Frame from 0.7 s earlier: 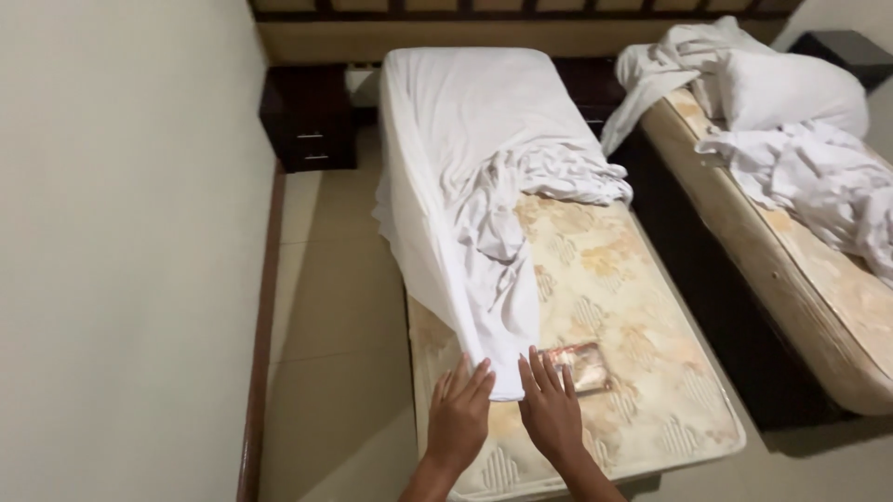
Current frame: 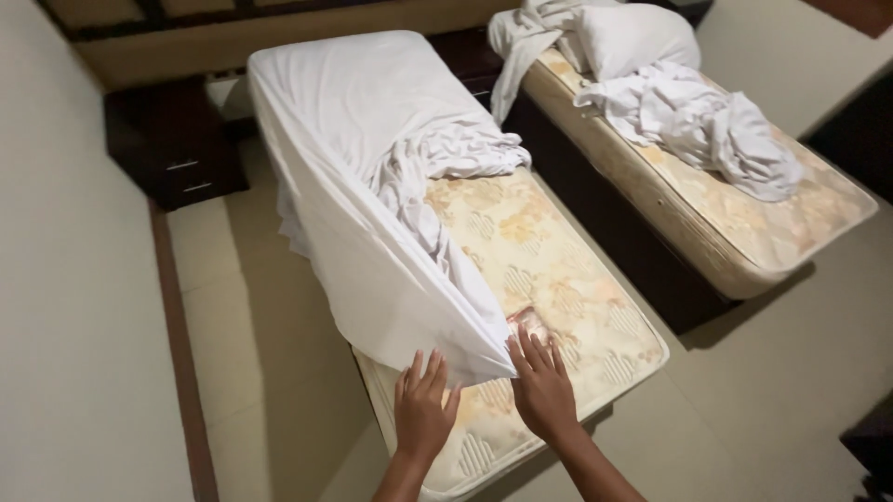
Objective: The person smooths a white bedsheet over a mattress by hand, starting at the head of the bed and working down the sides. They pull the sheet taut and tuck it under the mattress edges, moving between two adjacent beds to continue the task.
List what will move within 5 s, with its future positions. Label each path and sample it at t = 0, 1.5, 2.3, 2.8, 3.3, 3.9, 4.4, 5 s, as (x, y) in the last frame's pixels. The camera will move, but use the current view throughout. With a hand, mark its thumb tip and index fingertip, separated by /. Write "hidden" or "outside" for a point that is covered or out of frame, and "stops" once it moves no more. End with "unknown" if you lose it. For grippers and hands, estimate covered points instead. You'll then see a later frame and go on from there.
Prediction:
white bedsheet: (380, 188) (357, 170) (358, 172) (356, 170) (359, 169) (357, 169) (348, 175) (366, 179)
left hand: (457, 387)/(444, 360) (427, 371)/(426, 349) (433, 374)/(428, 347) (432, 378)/(432, 366) (435, 377)/(438, 368) (433, 384)/(430, 375) (415, 383)/(429, 357) (369, 398)/(377, 372)
right hand: (518, 375)/(511, 337) (451, 370)/(448, 340) (467, 376)/(465, 349) (480, 371)/(478, 350) (441, 384)/(461, 332) (487, 374)/(486, 347) (448, 369)/(446, 343) (454, 361)/(444, 332)

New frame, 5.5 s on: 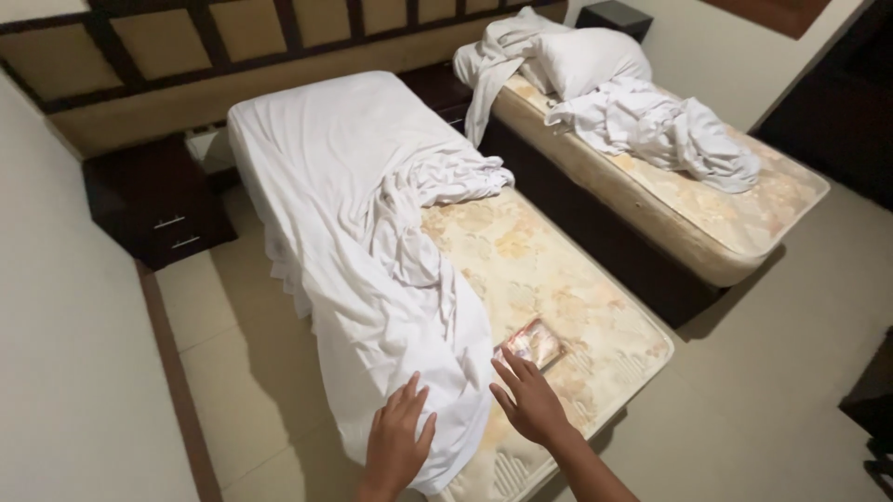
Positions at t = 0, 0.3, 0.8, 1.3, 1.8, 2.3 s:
left hand: (432, 418)/(425, 390) (468, 412)/(451, 373) (524, 391)/(501, 347) (582, 358)/(560, 319) (599, 315)/(576, 279) (618, 256)/(593, 229)
right hand: (493, 389)/(493, 362) (544, 391)/(546, 356) (643, 385)/(644, 340) (710, 356)/(712, 314) (727, 308)/(725, 272) (726, 236)/(723, 204)

